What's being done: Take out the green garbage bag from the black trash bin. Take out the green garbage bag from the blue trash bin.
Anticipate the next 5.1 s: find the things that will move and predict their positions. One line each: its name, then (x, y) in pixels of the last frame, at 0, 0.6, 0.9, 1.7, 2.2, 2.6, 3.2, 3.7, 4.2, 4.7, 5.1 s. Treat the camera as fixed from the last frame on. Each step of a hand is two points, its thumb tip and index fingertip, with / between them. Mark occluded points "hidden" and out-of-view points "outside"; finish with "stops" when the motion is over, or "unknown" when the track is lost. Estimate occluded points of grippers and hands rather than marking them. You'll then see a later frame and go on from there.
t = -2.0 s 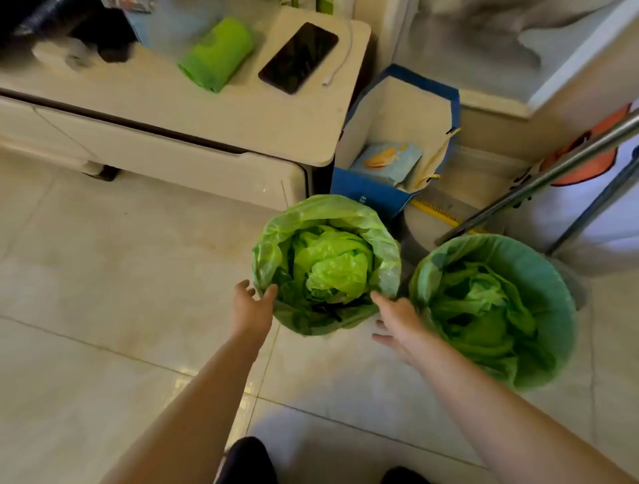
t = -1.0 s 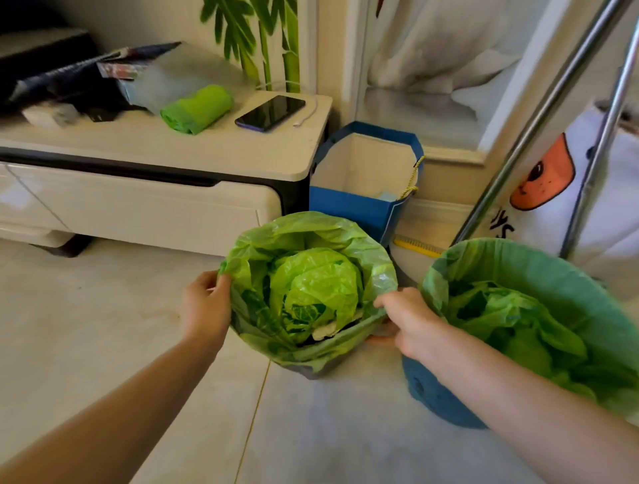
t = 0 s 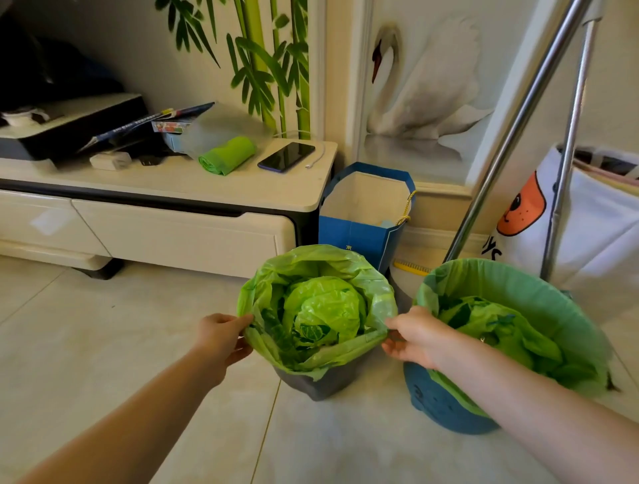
green lemon-print garbage bag: (318, 311) (314, 304) (315, 303) (318, 314) (313, 305) (305, 254) (299, 291) outside (289, 461) (293, 465) (319, 460)
left hand: (253, 316)/(244, 326) (236, 270)/(236, 279) (257, 281)/(244, 284) (181, 290)/(186, 279) (204, 236)/(223, 238) (93, 124)/(121, 137) unknown
right hand: (386, 326)/(385, 323) (383, 272)/(389, 277) (378, 261)/(389, 275) (438, 287)/(433, 284) (400, 248)/(388, 248) (480, 138)/(459, 128) outside (594, 412)/(591, 439) (485, 419)/(465, 407) (444, 417)/(442, 407) (512, 370)/(505, 374)

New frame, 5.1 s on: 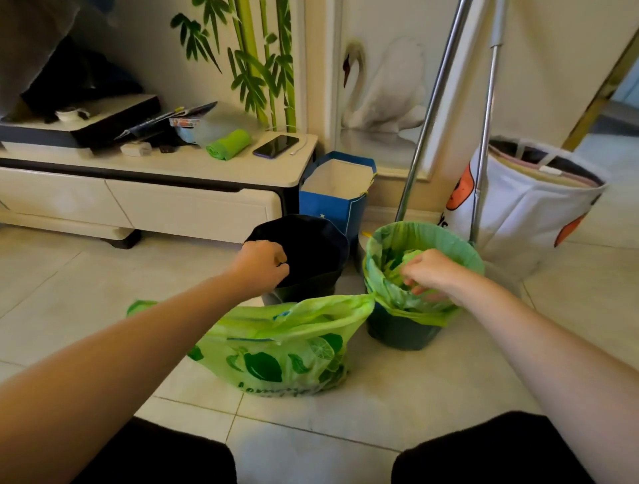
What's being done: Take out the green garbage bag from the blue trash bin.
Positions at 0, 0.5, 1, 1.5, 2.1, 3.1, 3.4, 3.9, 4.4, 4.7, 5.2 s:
green lemon-print garbage bag: (419, 274) (424, 270) (422, 273) (424, 267) (429, 252) (434, 252) (447, 216) (478, 170) (549, 183) (570, 216) (471, 359)
left hand: (285, 263)/(282, 263) (368, 249)/(367, 260) (368, 271)/(377, 273) (374, 256)/(373, 256) (337, 212)/(340, 221) (398, 192)/(395, 197) (385, 145)/(388, 153) (381, 73)/(393, 80) (395, 66)/(407, 69) (407, 38)/(415, 41) (376, 247)/(384, 262)
right hand: (403, 270)/(403, 277) (479, 271)/(476, 276) (476, 279)/(463, 281) (483, 263)/(479, 265) (523, 234)/(525, 230) (487, 245)/(483, 237) (517, 175)/(517, 166) (616, 91)/(609, 72) outside outside (597, 289)/(588, 273)

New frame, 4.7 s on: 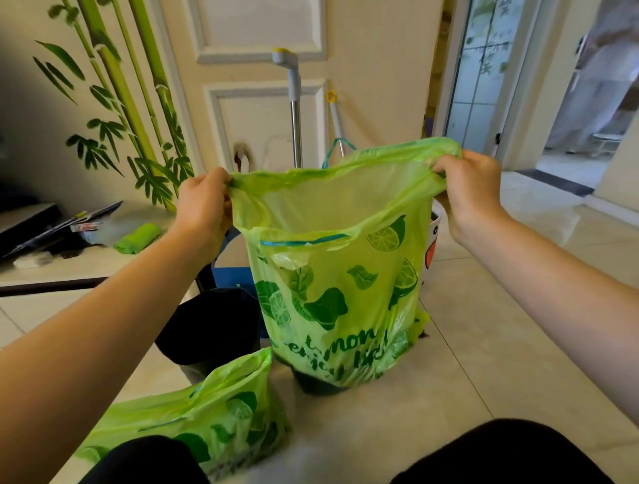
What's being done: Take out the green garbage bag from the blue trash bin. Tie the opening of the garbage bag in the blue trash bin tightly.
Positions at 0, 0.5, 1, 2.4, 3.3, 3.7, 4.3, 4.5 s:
green lemon-print garbage bag: (337, 269) (341, 378) (332, 387) (360, 401) (349, 396) (341, 391) stops
left hand: (227, 181)/(227, 186) (259, 309)/(267, 319) (226, 341)/(226, 356) (351, 393)/(356, 383) (317, 400)/(314, 395) (298, 364)/(304, 368) (280, 370)/(288, 364) (283, 382)/(294, 365)
right hand: (433, 173)/(432, 167) (407, 302)/(401, 293) (421, 333)/(416, 339) (371, 346)/(366, 345) (357, 334)/(360, 338) (357, 329)/(360, 333) (344, 324)/(345, 327) (342, 325)/(343, 327)

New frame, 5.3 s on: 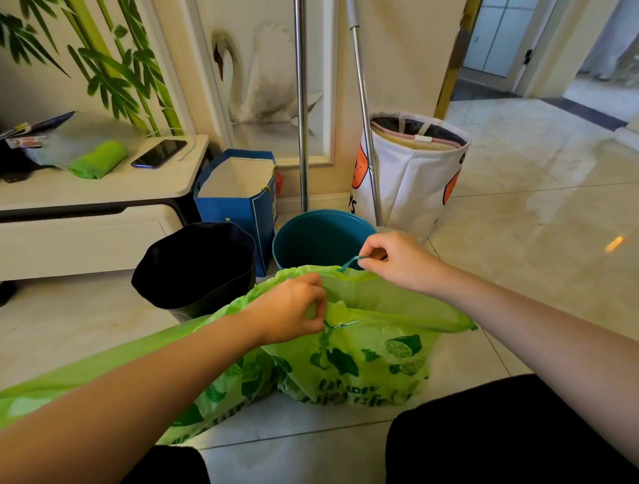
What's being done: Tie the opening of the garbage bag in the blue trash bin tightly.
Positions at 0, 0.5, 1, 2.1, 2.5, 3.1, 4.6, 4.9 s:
left hand: (324, 318)/(322, 316) (318, 198)/(320, 199) (299, 186)/(300, 184) (383, 286)/(363, 252) (397, 275)/(384, 249) (350, 280)/(339, 299) (338, 264)/(336, 279) (326, 260)/(328, 273)
right hand: (358, 262)/(358, 265) (359, 169)/(353, 173) (333, 168)/(326, 172) (324, 177)/(333, 201) (296, 173)/(291, 175) (338, 158)/(326, 155) (295, 186)/(276, 181) (326, 165)/(313, 158)

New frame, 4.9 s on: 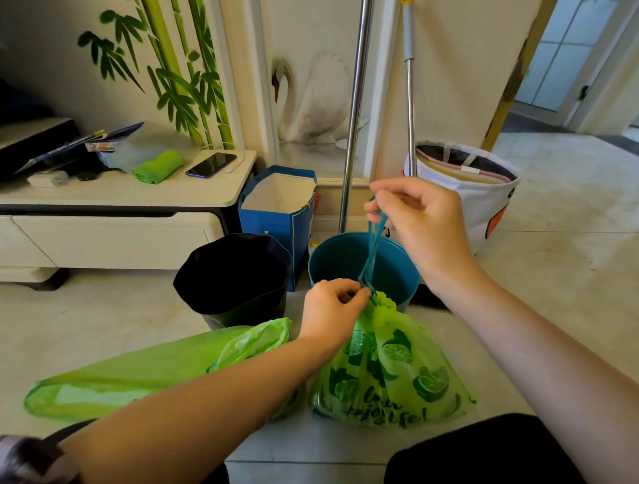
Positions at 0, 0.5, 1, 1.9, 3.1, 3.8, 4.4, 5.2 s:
green lemon-print garbage bag: (387, 367) (380, 372) (375, 379) (376, 390) (372, 396) stops
left hand: (367, 287)/(369, 301) (344, 286)/(347, 294) (344, 289)/(346, 303) (379, 315)/(375, 334) (348, 320)/(349, 318) (335, 307)/(333, 299) (348, 316)/(348, 311) (346, 313)/(344, 310)
right hand: (383, 194)/(371, 186) (428, 196)/(416, 193) (415, 194)/(403, 188) (351, 225)/(352, 212) (349, 317)/(346, 318) (346, 301)/(342, 311) (353, 310)/(349, 308) (351, 296)/(360, 291)

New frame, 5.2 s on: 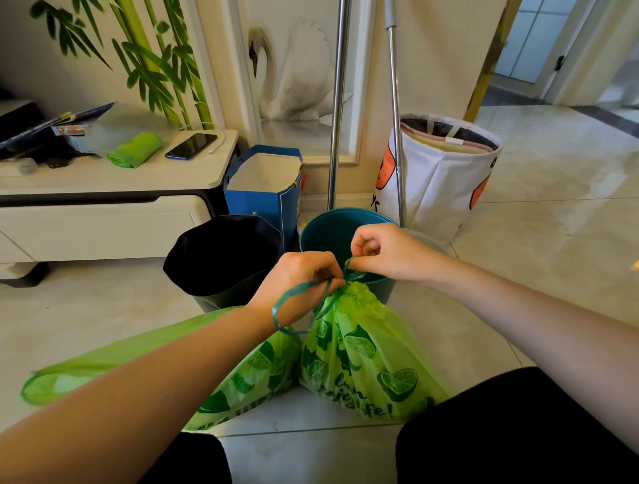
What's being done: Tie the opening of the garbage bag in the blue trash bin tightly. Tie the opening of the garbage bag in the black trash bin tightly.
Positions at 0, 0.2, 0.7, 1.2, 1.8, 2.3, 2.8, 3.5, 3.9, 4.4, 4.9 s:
green lemon-print garbage bag: (225, 384) (225, 384) (225, 384) (225, 384) (225, 384) (225, 384) (225, 384) (167, 375) (170, 377) (160, 361) (135, 341)
left hand: (341, 281)/(340, 279) (343, 278)/(341, 275) (342, 276)/(342, 275) (341, 273)/(340, 274) (341, 320)/(334, 325) (241, 301)/(248, 294) (96, 371)/(102, 334) (148, 460)/(153, 429) (178, 405)/(175, 400) (186, 332)/(180, 332) (149, 203)/(153, 209)
right hand: (346, 266)/(354, 260) (351, 257)/(351, 257) (359, 243)/(367, 248) (361, 237)/(371, 239) (399, 256)/(408, 259) (345, 237)/(336, 237) (240, 322)/(257, 316) (210, 347)/(223, 329) (222, 335)/(220, 343) (226, 287)/(225, 286) (200, 202)/(202, 198)

